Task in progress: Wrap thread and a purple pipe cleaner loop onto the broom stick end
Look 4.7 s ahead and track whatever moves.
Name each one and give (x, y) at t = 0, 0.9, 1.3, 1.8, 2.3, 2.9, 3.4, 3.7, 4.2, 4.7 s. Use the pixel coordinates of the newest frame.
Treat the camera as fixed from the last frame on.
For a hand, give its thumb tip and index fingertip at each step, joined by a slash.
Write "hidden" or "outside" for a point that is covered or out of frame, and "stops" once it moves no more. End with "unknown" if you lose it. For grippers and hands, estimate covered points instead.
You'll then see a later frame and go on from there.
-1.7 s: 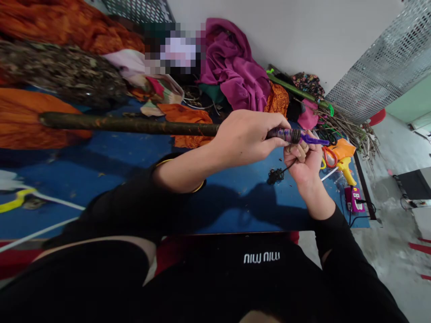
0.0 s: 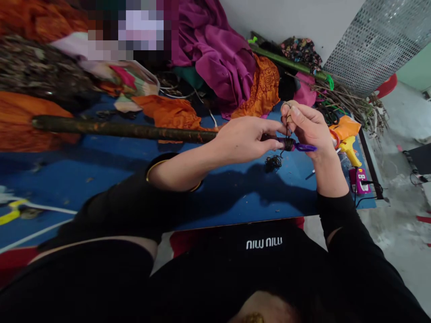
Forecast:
wooden broom stick with purple loop: (165, 134) (140, 131) (136, 130) (143, 131) (136, 126) (137, 121) (138, 118) (136, 119) (145, 127) (152, 129)
black thread bundle: (273, 163) (266, 162) (265, 165) (266, 161) (268, 162) (267, 165) (261, 167) (264, 167) (269, 164) (269, 165)
left hand: (280, 144)/(286, 137) (279, 126)/(283, 122) (280, 124)/(285, 119) (280, 129)/(281, 123) (270, 129)/(281, 123) (278, 126)/(279, 122) (280, 118)/(276, 109) (279, 120)/(275, 116) (275, 127)/(277, 131) (276, 138)/(278, 137)
right hand: (289, 102)/(289, 124) (293, 137)/(298, 154) (326, 133)/(317, 162) (317, 137)/(311, 167) (292, 162)/(288, 171) (288, 163)/(286, 173) (291, 190)/(289, 177) (309, 122)/(308, 151) (295, 115)/(302, 130) (301, 98)/(304, 125)

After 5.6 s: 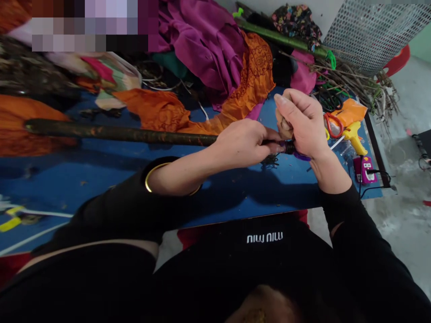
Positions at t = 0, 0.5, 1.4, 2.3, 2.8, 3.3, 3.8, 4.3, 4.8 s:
wooden broom stick with purple loop: (162, 137) (151, 133) (112, 129) (67, 123) (101, 130) (106, 130) (114, 126) (103, 121) (78, 120)
black thread bundle: (271, 161) (269, 153) hidden (262, 146) (266, 144) (272, 145) (262, 148) (269, 157) (260, 149)
left hand: (278, 147)/(281, 149) (279, 134)/(283, 133) (273, 110)/(282, 98) (266, 92)/(278, 78) (271, 109)/(273, 105) (276, 114)/(274, 113) (276, 114)/(273, 110) (280, 103)/(268, 100) (276, 101)/(269, 100)
right hand: (267, 85)/(289, 120) (284, 113)/(301, 120) unknown

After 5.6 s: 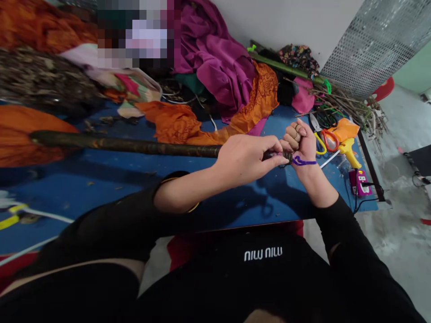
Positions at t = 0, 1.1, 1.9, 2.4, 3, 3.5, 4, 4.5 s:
wooden broom stick with purple loop: (163, 149) (165, 157) (149, 145) (131, 140) (128, 139) (134, 144) (140, 144) (142, 143)
black thread bundle: (294, 142) (286, 147) (273, 156) (266, 158) stops
left hand: (282, 159)/(277, 154) (276, 167)/(278, 160) (275, 137)/(282, 127) (272, 126)/(278, 115) (276, 125)/(283, 113) (277, 133)/(285, 120) (275, 136)/(277, 130) (273, 139)/(281, 132)
right hand: (297, 116)/(302, 135) (286, 111)/(292, 146) (332, 113)/(324, 130) (285, 164)/(288, 168) (272, 135)/(276, 145) (307, 155)/(285, 165) (311, 152)/(304, 171) (279, 172)/(279, 184)

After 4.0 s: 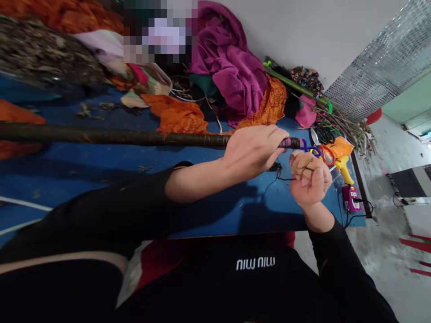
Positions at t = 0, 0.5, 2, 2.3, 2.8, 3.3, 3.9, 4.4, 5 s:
wooden broom stick with purple loop: (150, 138) (153, 138) (169, 141) (173, 145) stops
black thread bundle: (276, 168) (276, 169) hidden (283, 153) (275, 173) (274, 167) stops
left hand: (281, 146)/(282, 141) (279, 149)/(286, 143) (283, 161)/(280, 160) (277, 168)/(282, 157) (277, 167)/(277, 168) (278, 158)/(282, 156) (277, 153)/(282, 147) (279, 157)/(285, 152) (278, 158)/(283, 151)
right hand: (319, 166)/(307, 183) (287, 181)/(282, 192) unknown

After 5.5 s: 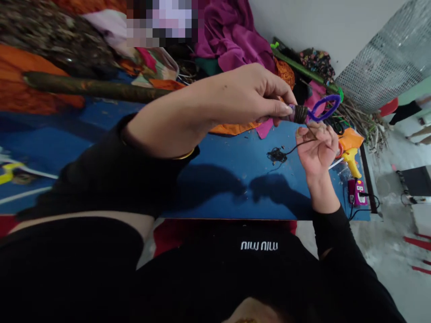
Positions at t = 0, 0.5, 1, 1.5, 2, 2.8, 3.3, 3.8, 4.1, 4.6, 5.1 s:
wooden broom stick with purple loop: (155, 94) (152, 102) (148, 102) (149, 105) (164, 121) (155, 120) (154, 119) (163, 124) (165, 125) (161, 121) (161, 120)
black thread bundle: (277, 155) (272, 159) (274, 159) (277, 154) (276, 165) (277, 158) (275, 159) (277, 161) (279, 161) (276, 160) (274, 161)
left hand: (291, 113)/(289, 118) (295, 130)/(293, 131) (302, 122)/(290, 122) (303, 138)/(290, 135) (285, 159)/(282, 163) (284, 143)/(291, 141) (290, 125)/(296, 117) (288, 135)/(291, 131) (290, 136)/(292, 129) (285, 136)/(288, 133) (286, 133)/(287, 132)
right hand: (325, 122)/(321, 144) (300, 173)/(295, 183) (316, 138)/(311, 161) (309, 119)/(307, 142) (303, 115)/(304, 138) (306, 135)/(304, 147) (306, 138)/(302, 144) (309, 143)/(299, 154) (318, 140)/(306, 156) (311, 161)/(297, 174) (306, 159)/(297, 172)

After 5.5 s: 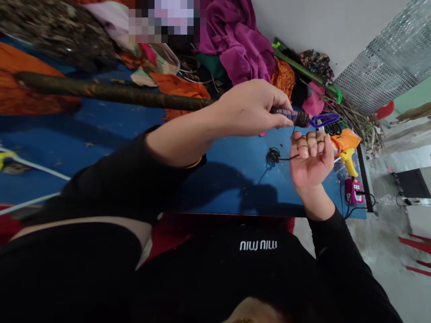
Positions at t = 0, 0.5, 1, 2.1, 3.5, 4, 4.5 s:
wooden broom stick with purple loop: (165, 100) (164, 105) (168, 125) (169, 122) (150, 98) (157, 101) (157, 105)
black thread bundle: (273, 156) (272, 157) (273, 162) (276, 160) (283, 143) (281, 173) (275, 171)
left hand: (285, 122)/(282, 123) (283, 129)/(284, 131) (281, 157)/(279, 157) (282, 151)/(288, 150) (288, 119)/(284, 118) (289, 125)/(283, 128) (284, 131)/(286, 133)
right hand: (326, 133)/(317, 152) (312, 124)/(306, 145) (292, 114)/(293, 135) (303, 136)/(296, 145) (279, 146)/(274, 145) (298, 174)/(288, 179) (294, 152)/(285, 170)

